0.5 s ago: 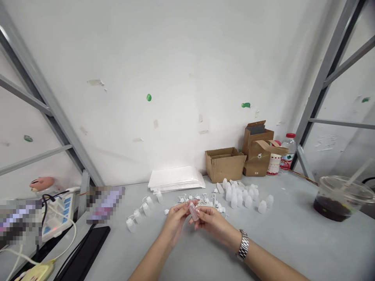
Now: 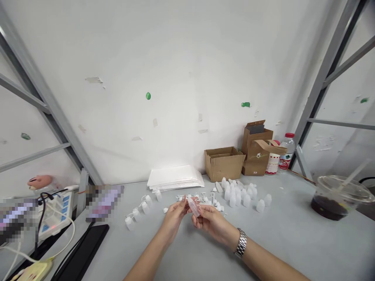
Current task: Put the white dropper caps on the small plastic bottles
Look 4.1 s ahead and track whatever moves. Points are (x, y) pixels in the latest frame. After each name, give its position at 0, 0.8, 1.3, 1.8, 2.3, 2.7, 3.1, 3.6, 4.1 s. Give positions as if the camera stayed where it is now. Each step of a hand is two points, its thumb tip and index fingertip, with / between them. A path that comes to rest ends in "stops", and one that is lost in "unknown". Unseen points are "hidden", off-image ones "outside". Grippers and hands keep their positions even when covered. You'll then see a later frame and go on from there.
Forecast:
small translucent plastic bottle: (194, 208) (194, 210) (195, 209) (194, 210) (194, 211) (193, 212) (207, 190) (202, 194) (198, 200)
left hand: (187, 198)/(197, 202) (190, 202)/(197, 199) (189, 202)/(194, 201) (190, 202)/(196, 201) (190, 201)/(197, 201) (190, 202)/(197, 204) (196, 211)/(193, 206) (195, 217)/(196, 215) (194, 211)/(192, 209)
right hand: (198, 207)/(192, 215) (196, 207)/(193, 219) (195, 209)/(191, 210) (194, 208)/(194, 216) (197, 208)/(193, 217) (197, 209)/(194, 220) (211, 191)/(205, 199) (206, 194)/(199, 195) (202, 199)/(195, 206)

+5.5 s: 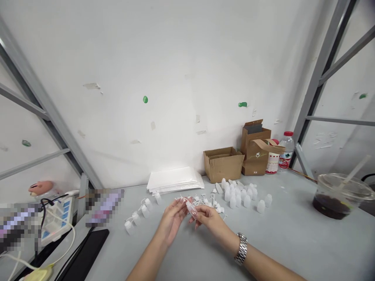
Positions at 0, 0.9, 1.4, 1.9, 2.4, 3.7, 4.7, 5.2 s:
small translucent plastic bottle: (192, 209) (192, 212) (192, 209) (194, 208) (193, 209) (198, 203) (195, 209) (195, 208)
left hand: (185, 200)/(186, 200) (189, 203)/(192, 203) (187, 201)/(191, 201) (187, 203)/(190, 200) (187, 202)/(190, 200) (190, 207)/(189, 215) (178, 198)/(180, 195) (179, 197)/(184, 199)
right hand: (192, 211)/(190, 215) (192, 213)/(193, 219) (195, 209)/(195, 219) (197, 205)/(195, 217) (197, 205)/(193, 219) (201, 201)/(202, 210) (196, 211)/(198, 214) (196, 210)/(198, 215)

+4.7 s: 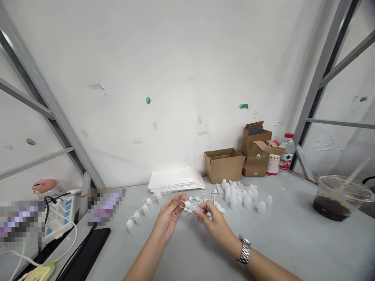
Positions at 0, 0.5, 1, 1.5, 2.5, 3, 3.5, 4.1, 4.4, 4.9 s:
small translucent plastic bottle: (196, 208) (196, 208) (195, 208) (195, 211) (123, 246) (123, 235) (126, 233) stops
white dropper cap: (187, 204) (188, 204) (188, 205) (188, 207) (124, 240) (124, 231) stops
small translucent plastic bottle: (234, 203) (234, 203) (234, 203) (234, 203) (234, 203) (234, 203) (234, 203) (232, 203) (198, 217) (193, 222)
left hand: (179, 198)/(181, 195) (181, 197)/(186, 199) (182, 198)/(187, 199) (186, 201)/(190, 202) (128, 240)/(120, 231) (128, 234)/(123, 225) (132, 236)/(114, 224) (178, 215)/(173, 202) (178, 208)/(175, 199) (174, 201)/(176, 202)
right hand: (197, 211)/(199, 214) (197, 210)/(199, 215) (197, 212)/(199, 214) (197, 214)/(199, 216) (195, 213)/(191, 209) (195, 214)/(190, 211) (234, 190)/(237, 191) (231, 194)/(233, 199) (198, 209)/(198, 210) (192, 223)/(190, 219)

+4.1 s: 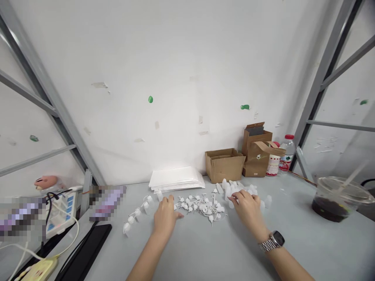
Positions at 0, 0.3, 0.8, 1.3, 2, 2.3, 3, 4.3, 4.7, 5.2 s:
small translucent plastic bottle: (231, 202) (198, 215) (193, 220) (194, 211) (193, 210) (192, 209) (193, 210) (194, 208) stops
thin white cap tether: hidden hidden (177, 200) (185, 194) (185, 198) (184, 193) (186, 200) (183, 193) (182, 194) (181, 195)
left hand: (178, 213)/(173, 201) (178, 206)/(175, 197) (175, 199)/(176, 200) (184, 197)/(182, 200) (187, 199)/(188, 203) (186, 200)/(186, 196) (189, 202)/(195, 201) (189, 201)/(193, 199) stops
right hand: (231, 193)/(233, 198) (198, 207)/(198, 209) (192, 221)/(190, 217) (191, 211)/(194, 216) (190, 215)/(192, 216) (191, 213)/(190, 213) (191, 214)/(191, 216) (191, 209)/(192, 213) (191, 211)/(193, 216) (192, 207)/(193, 216)

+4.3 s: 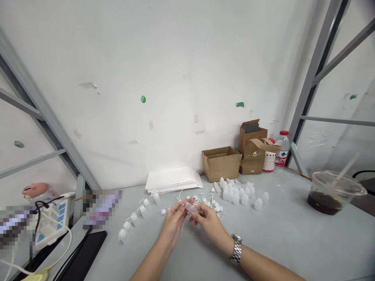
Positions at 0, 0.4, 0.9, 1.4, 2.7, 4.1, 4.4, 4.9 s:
white dropper cap: (163, 212) (163, 212) (163, 212) (163, 212) (170, 209) (182, 203) (183, 205) (185, 206)
thin white cap tether: (180, 194) (179, 196) (178, 197) (179, 196) (183, 193) (177, 200) (175, 201) (181, 198)
left hand: (186, 203)/(191, 200) (185, 203)/(190, 201) (185, 201)/(190, 199) (187, 203)/(190, 199) (171, 210)/(172, 207) (181, 201)/(182, 195) (182, 202)/(183, 198) (184, 204)/(187, 202)

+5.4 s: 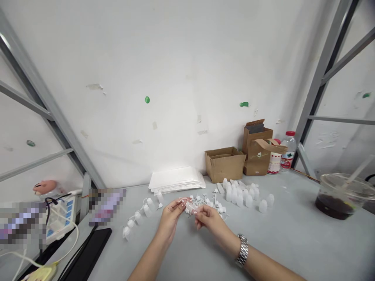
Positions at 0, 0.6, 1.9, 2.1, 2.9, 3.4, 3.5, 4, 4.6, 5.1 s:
small translucent plastic bottle: (193, 208) (197, 206) (196, 214) (194, 210) (196, 207) (200, 202) (199, 202) (196, 208) stops
white dropper cap: (187, 204) (190, 203) (190, 207) (188, 205) (191, 200) (195, 196) (193, 197) (188, 204) (189, 206) (189, 209)
left hand: (186, 202)/(189, 199) (188, 206)/(186, 208) (191, 205)/(194, 205) (189, 202)/(192, 202) (189, 206)/(191, 205) (186, 201)/(188, 201) (180, 197)/(182, 195) (180, 197)/(181, 192) (183, 199)/(183, 197) (187, 206)/(189, 202)
right hand: (195, 210)/(195, 216) (199, 203)/(200, 213) (197, 207)/(193, 217) (193, 212)/(195, 213) (199, 203)/(196, 215) (203, 199)/(203, 209) (201, 201)/(203, 211) (196, 207)/(198, 217) (196, 209)/(199, 216) (199, 211)/(200, 216)

